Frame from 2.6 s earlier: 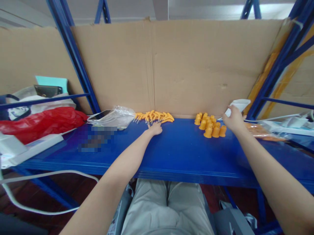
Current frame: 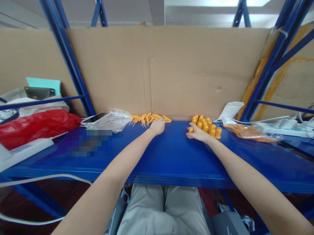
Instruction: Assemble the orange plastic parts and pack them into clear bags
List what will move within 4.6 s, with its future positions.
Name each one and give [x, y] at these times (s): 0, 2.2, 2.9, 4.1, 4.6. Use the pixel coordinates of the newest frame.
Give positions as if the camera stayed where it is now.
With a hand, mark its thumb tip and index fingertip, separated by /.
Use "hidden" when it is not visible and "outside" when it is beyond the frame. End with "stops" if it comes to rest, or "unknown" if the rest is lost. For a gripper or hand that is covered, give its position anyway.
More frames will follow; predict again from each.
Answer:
orange bell-shaped plastic sleeve: [191, 131] [183, 127] [181, 127] [177, 126] [177, 126]
left hand: [164, 124]/[165, 124] [166, 131]/[162, 132] [161, 132]/[161, 128] [162, 128]/[162, 124] [163, 128]/[164, 123]
right hand: [186, 133]/[185, 122] [179, 132]/[181, 131] [184, 128]/[183, 124] [178, 126]/[177, 121] [178, 123]/[177, 125]

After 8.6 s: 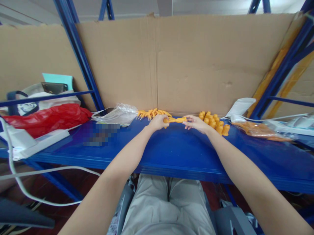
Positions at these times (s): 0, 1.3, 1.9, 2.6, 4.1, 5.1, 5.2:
orange T-handle corkscrew: [171, 120] [172, 119] [172, 122] [173, 121] [186, 117] stops
orange bell-shaped plastic sleeve: [182, 119] [182, 120] [183, 123] [183, 123] [188, 123] stops
left hand: [167, 124]/[168, 121] [168, 123]/[169, 120] [168, 124]/[170, 121] [169, 123]/[171, 119] [175, 129]/[177, 130] [175, 129]/[179, 125] [175, 129]/[178, 125]
right hand: [181, 123]/[182, 118] [179, 123]/[177, 121] [179, 126]/[180, 126] [179, 125]/[178, 125] [189, 121]/[188, 120] [189, 121]/[186, 117] [192, 118]/[190, 115]

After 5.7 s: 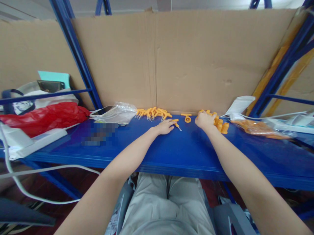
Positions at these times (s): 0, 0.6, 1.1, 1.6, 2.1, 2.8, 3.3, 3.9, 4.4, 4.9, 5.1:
orange T-handle corkscrew: [176, 124] [175, 123] [174, 123] [172, 124] [170, 122] [170, 122] [171, 120] stops
orange bell-shaped plastic sleeve: hidden hidden [189, 123] [186, 124] [186, 122] [187, 121] [183, 120] stops
left hand: [174, 127]/[178, 122] [171, 125]/[173, 123] [169, 125]/[170, 126] [169, 123]/[170, 120] [167, 126]/[167, 123] [166, 125]/[166, 121] [168, 123]/[169, 120] [169, 122]/[169, 117] stops
right hand: [198, 118]/[198, 116] [191, 124]/[189, 122] [191, 123]/[188, 119] [190, 126]/[187, 122] [188, 124]/[188, 120] [190, 123]/[190, 118] [184, 123]/[184, 117] [183, 121]/[183, 117] [183, 120]/[185, 123] [181, 120]/[183, 118] [181, 119]/[183, 121]

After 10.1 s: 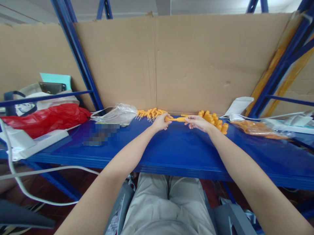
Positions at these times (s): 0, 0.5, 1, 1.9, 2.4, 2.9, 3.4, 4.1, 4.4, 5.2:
orange T-handle corkscrew: [171, 119] [171, 119] [174, 120] [174, 120] [175, 120] [171, 119] [171, 119] [172, 115] [186, 110] [182, 116]
orange bell-shaped plastic sleeve: [182, 119] [183, 119] [185, 119] [183, 119] [185, 121] [182, 118] [182, 119] [183, 115] [195, 111] [183, 122]
left hand: [171, 122]/[170, 118] [171, 121]/[170, 118] [176, 123]/[174, 118] [174, 123]/[174, 120] [174, 121]/[175, 119] [171, 122]/[171, 118] [171, 121]/[170, 118] [171, 121]/[170, 110] [168, 125]/[167, 117] [169, 127]/[168, 127]
right hand: [184, 119]/[184, 120] [183, 115]/[185, 120] [189, 111]/[187, 118] [186, 113]/[184, 119] [186, 119]/[184, 124] [182, 120]/[183, 117] [182, 119]/[184, 118] [182, 116]/[185, 113] [190, 114]/[191, 108] [185, 122]/[180, 119]

